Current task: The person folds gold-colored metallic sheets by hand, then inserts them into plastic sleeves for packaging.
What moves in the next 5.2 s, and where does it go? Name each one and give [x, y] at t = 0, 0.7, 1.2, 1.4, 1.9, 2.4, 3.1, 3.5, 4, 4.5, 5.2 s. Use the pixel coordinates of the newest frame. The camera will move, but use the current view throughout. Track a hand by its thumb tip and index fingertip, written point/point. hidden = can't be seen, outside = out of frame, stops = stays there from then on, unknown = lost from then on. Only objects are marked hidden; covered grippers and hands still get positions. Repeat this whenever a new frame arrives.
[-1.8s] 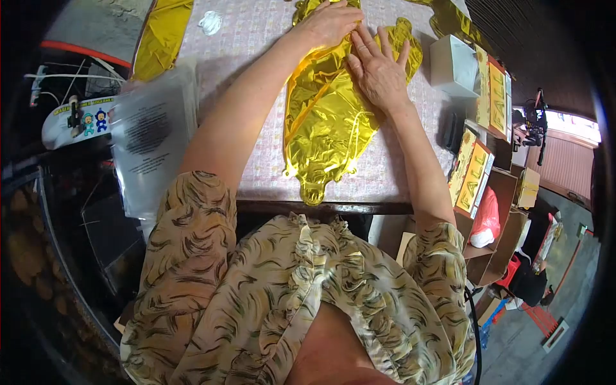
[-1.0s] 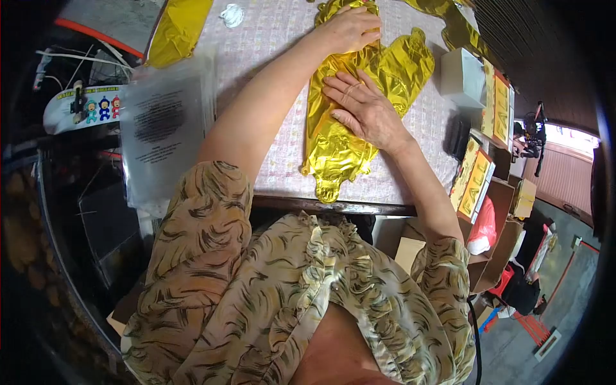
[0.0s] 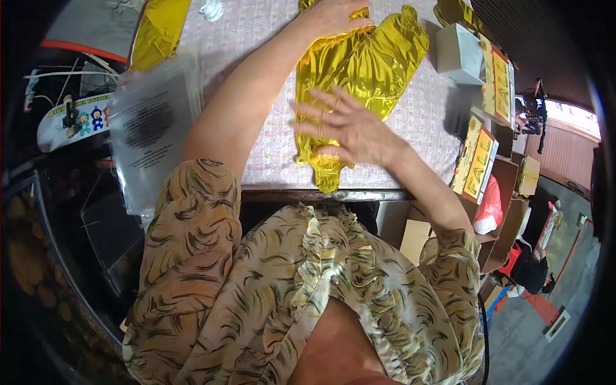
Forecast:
gold foil balloon: [345, 82] [348, 90] [349, 85] [348, 84] [339, 82] [334, 84] [333, 83] [331, 81] [330, 82] [335, 74] [332, 81]
left hand: [369, 22]/[367, 2] [371, 22]/[366, 3] [369, 22]/[369, 1] [370, 22]/[370, 2] [365, 21]/[364, 12] [361, 20]/[371, 15] [353, 20]/[370, 10] outside [375, 25]/[375, 20] [375, 26]/[374, 20] outside
right hand: [314, 157]/[290, 126] [398, 47]/[426, 61] [413, 50]/[418, 55] [413, 50]/[419, 55] [379, 20]/[374, 11] [357, 49]/[373, 29] [340, 54]/[365, 29] [339, 54]/[362, 30] [337, 55]/[360, 28] [308, 114]/[305, 71] [309, 90]/[321, 49]

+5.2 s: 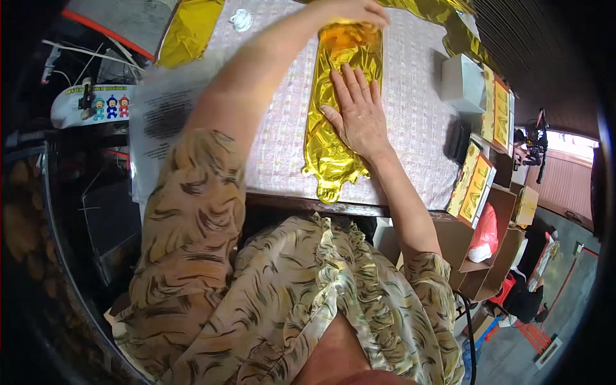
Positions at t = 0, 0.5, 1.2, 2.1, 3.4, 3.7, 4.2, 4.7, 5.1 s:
gold foil balloon: [344, 101] [342, 102] [345, 106] [344, 94] [344, 88] [345, 89] [345, 88] [345, 85] [341, 89]
left hand: [383, 27]/[383, 27] [386, 50]/[385, 44] [382, 50]/[377, 43] [380, 20]/[379, 21] [336, 24]/[324, 19] [341, 15]/[319, 17] [329, 32]/[314, 29] [343, 23]/[332, 20] [333, 20]/[331, 18]
right hand: [322, 107]/[336, 71] [323, 107]/[338, 71] [311, 163]/[299, 122] [326, 99]/[357, 70] unknown

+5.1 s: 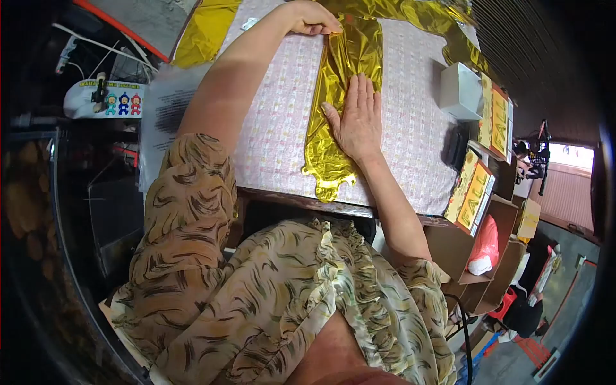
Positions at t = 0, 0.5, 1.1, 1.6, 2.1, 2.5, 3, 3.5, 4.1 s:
gold foil balloon: [344, 96] [343, 98] [343, 100] [344, 106] [344, 110] [344, 107] [344, 104] [342, 103] [348, 108]
left hand: [337, 30]/[335, 29] [349, 27]/[346, 28] [343, 33]/[344, 25] [381, 64]/[381, 57] [381, 65]/[378, 57] [380, 66]/[377, 56] [367, 27]/[368, 24] [340, 69]/[343, 65] [367, 77]/[375, 56]

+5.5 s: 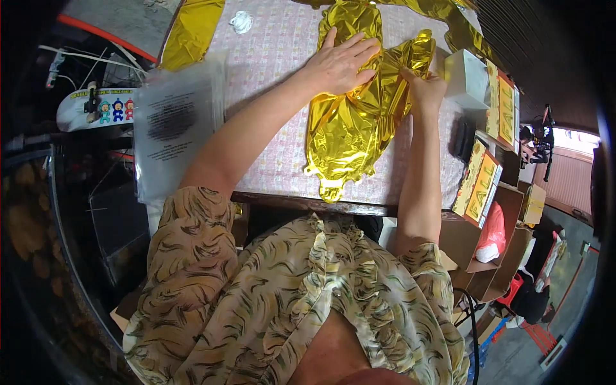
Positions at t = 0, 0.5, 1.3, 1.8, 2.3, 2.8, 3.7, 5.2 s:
gold foil balloon: [351, 101] [352, 101] [348, 103] [345, 100] [342, 101] [340, 96] [343, 102] [341, 92]
right hand: [403, 69]/[405, 68] [404, 71]/[408, 66] [370, 60]/[379, 43] [359, 67]/[379, 54] [357, 67]/[379, 55] [351, 68]/[376, 53] [314, 106]/[319, 71] [326, 103]/[359, 73]

